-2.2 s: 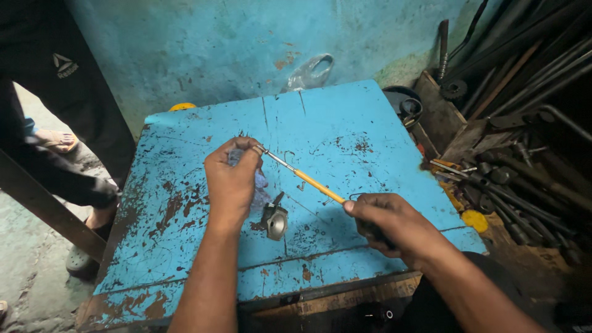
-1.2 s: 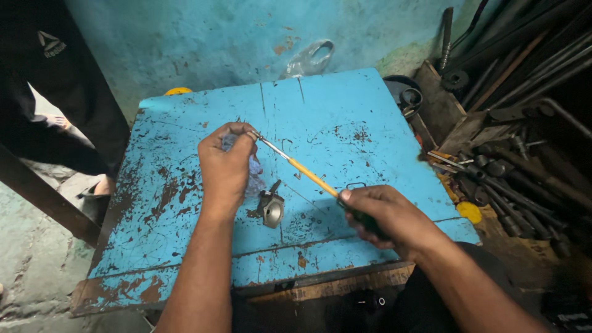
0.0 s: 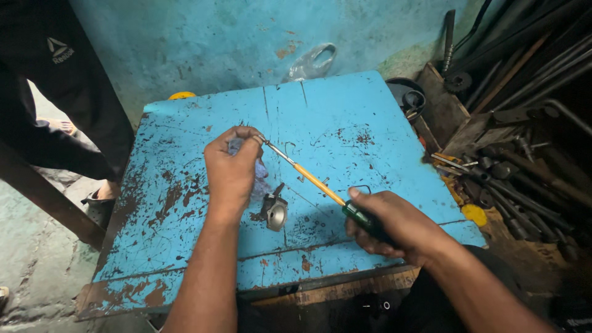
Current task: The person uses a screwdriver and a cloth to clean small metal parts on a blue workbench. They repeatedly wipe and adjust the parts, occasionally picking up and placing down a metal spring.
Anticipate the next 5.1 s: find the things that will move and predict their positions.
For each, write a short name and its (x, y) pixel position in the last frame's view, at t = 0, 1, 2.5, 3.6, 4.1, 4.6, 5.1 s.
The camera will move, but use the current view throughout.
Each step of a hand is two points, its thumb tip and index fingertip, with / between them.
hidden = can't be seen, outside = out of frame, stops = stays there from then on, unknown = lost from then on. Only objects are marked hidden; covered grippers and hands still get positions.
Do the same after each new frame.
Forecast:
screwdriver with green handle and yellow shaft: (333, 196) (339, 189) (399, 146) (393, 145) (399, 145) (403, 143) (398, 139)
crumpled blue cloth: (256, 170) (258, 170) (325, 184) (327, 186) (327, 186) (327, 186) (305, 178)
small brass jet: (260, 140) (262, 139) (349, 185) (352, 190) (351, 190) (351, 190) (324, 171)
left hand: (257, 139)/(262, 138) (259, 140)/(264, 140) (348, 184)/(349, 185) (349, 189)/(351, 189) (348, 188)/(351, 188) (347, 189)/(349, 189) (326, 170)/(330, 171)
right hand: (356, 193)/(357, 232) (346, 212)/(348, 214) (365, 196)/(360, 199) (357, 199)/(361, 205) (360, 194)/(360, 208) (354, 201)/(364, 202) (351, 203)/(357, 207)

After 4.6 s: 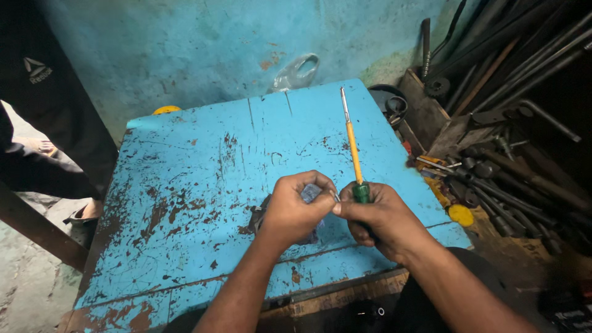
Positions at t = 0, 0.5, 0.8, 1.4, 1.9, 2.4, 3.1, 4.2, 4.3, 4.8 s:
screwdriver with green handle and yellow shaft: (357, 168) (356, 162) (334, 172) (316, 200) (332, 158) (343, 164) stops
crumpled blue cloth: (311, 193) (289, 187) (287, 194) (256, 171) (218, 168) (223, 175) (260, 200) (285, 174) (282, 172) (299, 185)
black rectangular rubber gasket: hidden hidden hidden hidden (345, 200) (345, 200) (339, 202) (300, 192) (301, 188) (305, 179)
small brass jet: (335, 196) (307, 178) (298, 173) (279, 161) hidden hidden hidden hidden hidden hidden
left hand: (331, 196)/(333, 195) (309, 178)/(313, 179) (302, 166)/(305, 173) (274, 161)/(273, 161) (239, 169)/(227, 169) (237, 179)/(229, 167) (267, 177)/(267, 174) (256, 154)/(280, 149) (250, 153)/(279, 150) (295, 167)/(303, 169)
right hand: (338, 207)/(348, 207) (335, 210)/(342, 213) (341, 197)/(342, 204) (316, 204)/(330, 204) (349, 158)/(350, 159) (355, 175)/(363, 164) (345, 199)/(347, 191) (309, 189)/(308, 190) (311, 186)/(309, 186) (317, 185)/(316, 181)

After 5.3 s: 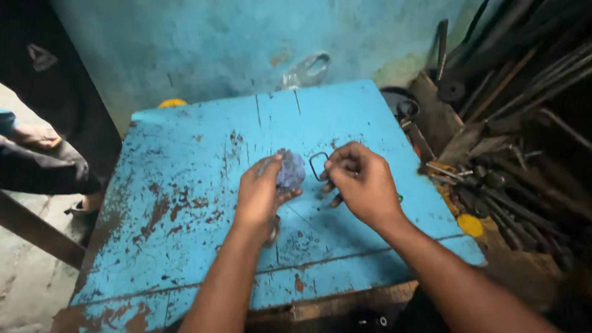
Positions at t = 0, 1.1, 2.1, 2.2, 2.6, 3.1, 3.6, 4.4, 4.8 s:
crumpled blue cloth: (290, 171) (307, 178) (306, 187) (306, 189) (305, 184) (302, 185) stops
black rectangular rubber gasket: (320, 166) (321, 173) (322, 174) (322, 174) (322, 175) (319, 176) stops
left hand: (278, 157)/(286, 156) (315, 176)/(313, 170) (310, 186)/(308, 180) (310, 187)/(307, 181) (309, 185)/(307, 179) (311, 183)/(308, 177) (308, 183)/(308, 176) stops
right hand: (327, 165)/(328, 164) (328, 174)/(326, 170) (319, 181)/(319, 172) (318, 185)/(315, 173) (326, 175)/(320, 165) (319, 184)/(320, 176) (321, 178)/(319, 168) (319, 182)/(317, 170) (315, 186)/(314, 175)

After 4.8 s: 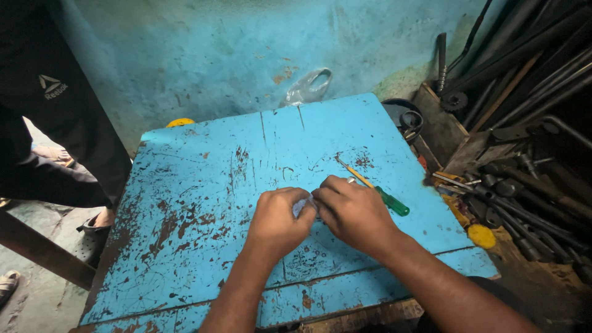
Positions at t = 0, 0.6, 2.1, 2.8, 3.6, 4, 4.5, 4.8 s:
crumpled blue cloth: (303, 205) (305, 203) (298, 204) (298, 203) (279, 185) (278, 180) (244, 175) (245, 181)
black rectangular rubber gasket: (319, 199) (318, 197) (315, 195) (316, 194) (300, 183) (311, 184) (358, 202) (356, 212)
left hand: (309, 205)/(308, 196) (312, 201)/(311, 194) (309, 198)/(307, 191) (307, 200)/(305, 193) (283, 173)/(281, 171) (274, 171)/(276, 167) (230, 161)/(232, 161) (240, 169)/(249, 168)
right hand: (319, 206)/(317, 195) (322, 198)/(327, 193) (323, 196)/(329, 191) (321, 196)/(328, 189) (328, 185)/(330, 193) (322, 188)/(322, 197) (361, 200)/(371, 195) (348, 201)/(357, 195)

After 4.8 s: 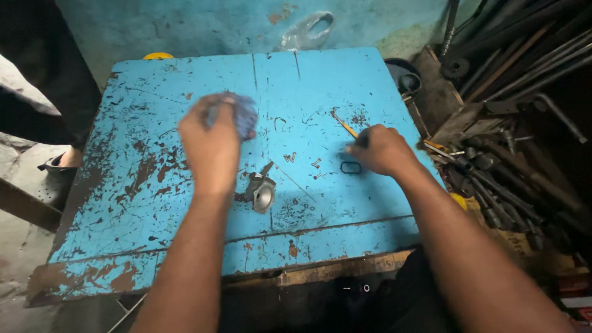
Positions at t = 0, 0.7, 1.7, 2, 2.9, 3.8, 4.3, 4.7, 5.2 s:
crumpled blue cloth: (236, 116) hidden (242, 117) (227, 113) (223, 115) (222, 115) (220, 106) (231, 112) (242, 117)
left hand: (230, 101)/(241, 102) (310, 131)/(313, 123) (268, 97)/(264, 104) (251, 84)/(248, 102) (243, 83)/(245, 106) (242, 82)/(247, 105) (241, 77)/(244, 102) (253, 84)/(254, 109) (264, 93)/(257, 118)
right hand: (343, 153)/(353, 149) (318, 137)/(321, 136) (321, 200)/(305, 193) (305, 207)/(287, 201) (309, 156)/(310, 154) (315, 208)/(305, 203) (314, 204)/(299, 192) (308, 211)/(300, 195) (311, 200)/(311, 196)

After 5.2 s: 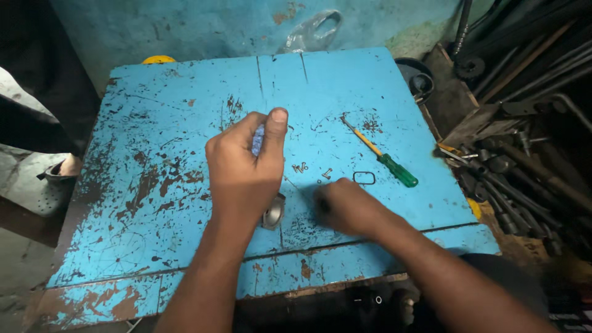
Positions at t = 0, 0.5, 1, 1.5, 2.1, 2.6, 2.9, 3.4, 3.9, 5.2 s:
crumpled blue cloth: (258, 140) (262, 142) (252, 140) (212, 166) (223, 204) (223, 204) (223, 204) (230, 193) (281, 204) (295, 187)
metal coil spring: hidden hidden hidden hidden (326, 321) (326, 321) (328, 305) (334, 264) (348, 170) (308, 151)
left hand: (281, 113)/(272, 138) (286, 115)/(275, 138) (272, 112)/(270, 128) (228, 162)/(213, 160) (187, 192)/(174, 180) (159, 205)/(135, 180) (173, 191)/(147, 163) (239, 196)/(228, 181) (268, 164)/(277, 178) (302, 172)/(288, 129)
right hand: (324, 216)/(324, 212) (317, 226)/(314, 221) (330, 171)/(321, 166) (382, 170)/(379, 165) (424, 286)/(421, 277) (347, 326)/(347, 305) (342, 320)/(343, 298) outside (340, 200)/(342, 150) (307, 211)/(301, 199)

